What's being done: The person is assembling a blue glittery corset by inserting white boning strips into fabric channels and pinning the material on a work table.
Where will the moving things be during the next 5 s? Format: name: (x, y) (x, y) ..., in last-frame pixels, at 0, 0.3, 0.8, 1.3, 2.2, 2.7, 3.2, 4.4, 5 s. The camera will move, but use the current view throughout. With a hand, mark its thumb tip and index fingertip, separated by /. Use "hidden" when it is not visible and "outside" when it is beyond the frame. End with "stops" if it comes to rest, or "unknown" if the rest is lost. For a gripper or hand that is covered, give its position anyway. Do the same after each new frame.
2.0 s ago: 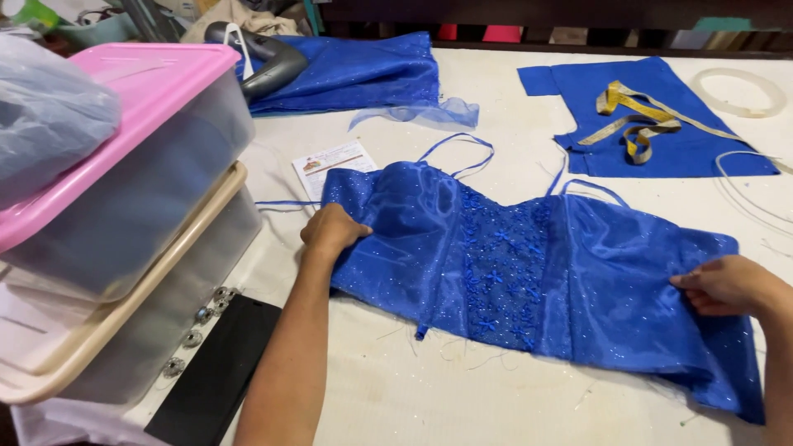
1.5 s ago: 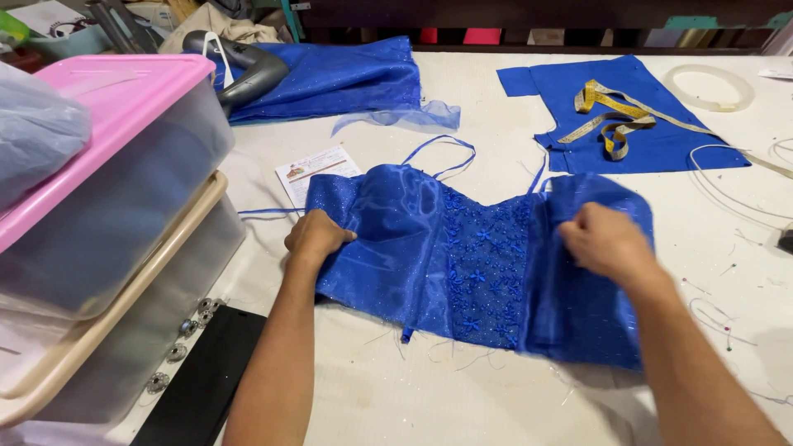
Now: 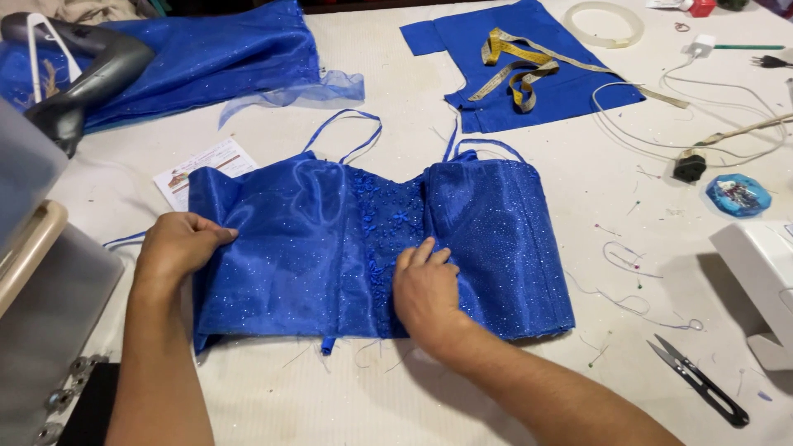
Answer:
blue glittery corset: (392, 251) (391, 257) (380, 260) (378, 244) (369, 255) (362, 260) (354, 263) stops
left hand: (237, 233)/(225, 242) (229, 239)/(212, 246) (211, 238)/(194, 249) (193, 237)/(179, 249) (201, 255)/(187, 271) (202, 256)/(184, 263) (482, 360)/(476, 301) (478, 333)/(477, 306) (474, 330)/(474, 316)
right hand: (414, 271)/(414, 247) (429, 258)/(448, 243) (520, 209)/(530, 208) (550, 215)/(561, 213) (516, 273)/(541, 261) (530, 297)/(550, 272) (515, 331)/(505, 299) (509, 324)/(507, 313) (503, 315)/(495, 305)

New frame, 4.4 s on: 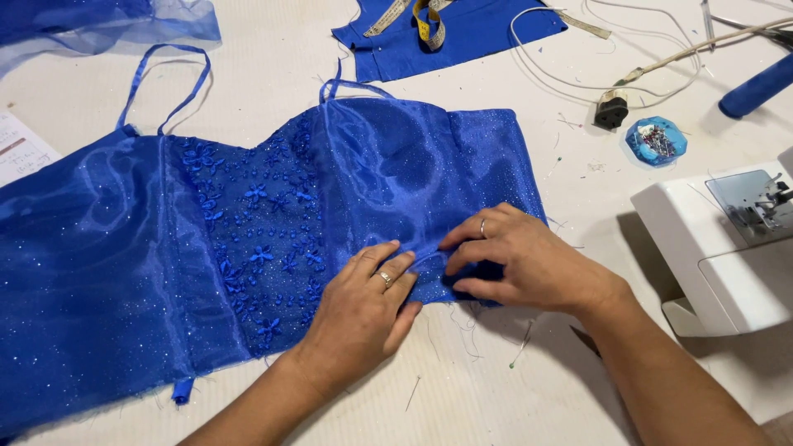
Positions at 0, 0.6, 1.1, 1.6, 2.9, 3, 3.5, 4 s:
left hand: (420, 301)/(418, 272) (416, 298)/(415, 282) (413, 285)/(417, 282) (414, 284)/(413, 285) (413, 286)/(408, 286) (412, 286)/(408, 286) (428, 296)/(420, 267) (411, 282)/(410, 278)
right hand: (454, 289)/(451, 277) (446, 279)/(437, 267) (447, 280)/(439, 269) (446, 288)/(441, 271) (451, 258)/(456, 260) (450, 259)/(457, 261) (448, 267)/(450, 263) (440, 261)/(447, 263)

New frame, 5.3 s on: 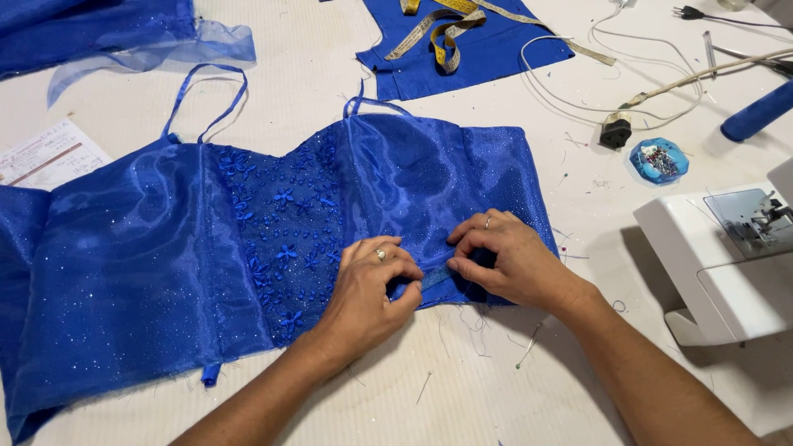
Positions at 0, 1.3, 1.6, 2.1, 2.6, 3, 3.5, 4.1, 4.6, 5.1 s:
left hand: (418, 287)/(421, 281) (415, 276)/(421, 286) (415, 276)/(421, 285) (416, 277)/(421, 286) (416, 277)/(423, 287) (416, 277)/(422, 287) (416, 279)/(422, 288) (424, 297)/(422, 263) (423, 305)/(417, 250) (428, 293)/(417, 293)
right hand: (446, 260)/(460, 265) (446, 245)/(451, 252) (445, 246)/(451, 252) (447, 247)/(451, 253) (446, 248)/(449, 253) (447, 249)/(447, 249) (451, 270)/(448, 255) (449, 282)/(455, 263) (444, 292)/(455, 296) (453, 290)/(460, 269)

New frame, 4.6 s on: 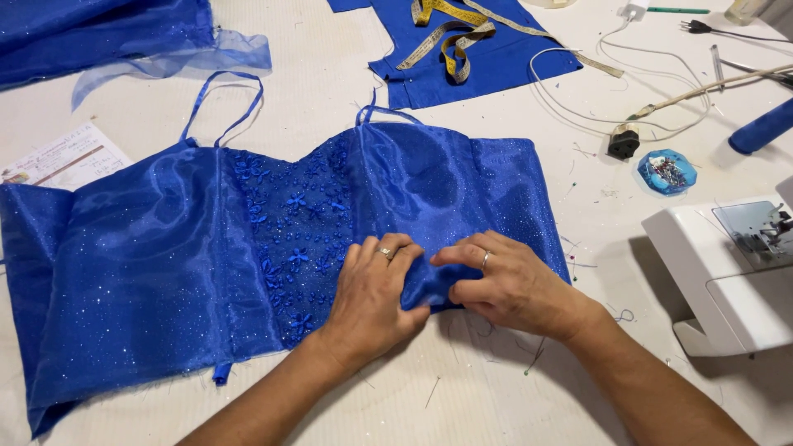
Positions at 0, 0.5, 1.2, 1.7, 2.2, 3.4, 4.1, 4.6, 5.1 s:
left hand: (426, 306)/(422, 252) (432, 294)/(421, 294) (419, 284)/(418, 296) (430, 301)/(422, 265) (428, 307)/(424, 268) (428, 311)/(429, 262) (430, 310)/(426, 264) (438, 297)/(437, 270) (441, 271)/(441, 277)
right hand: (447, 293)/(458, 297) (456, 291)/(463, 271) (455, 289)/(447, 273) (455, 299)/(442, 266) (465, 298)/(440, 285) (452, 289)/(462, 260) (455, 276)/(459, 271) (459, 267)/(462, 267) (456, 264)/(466, 268)

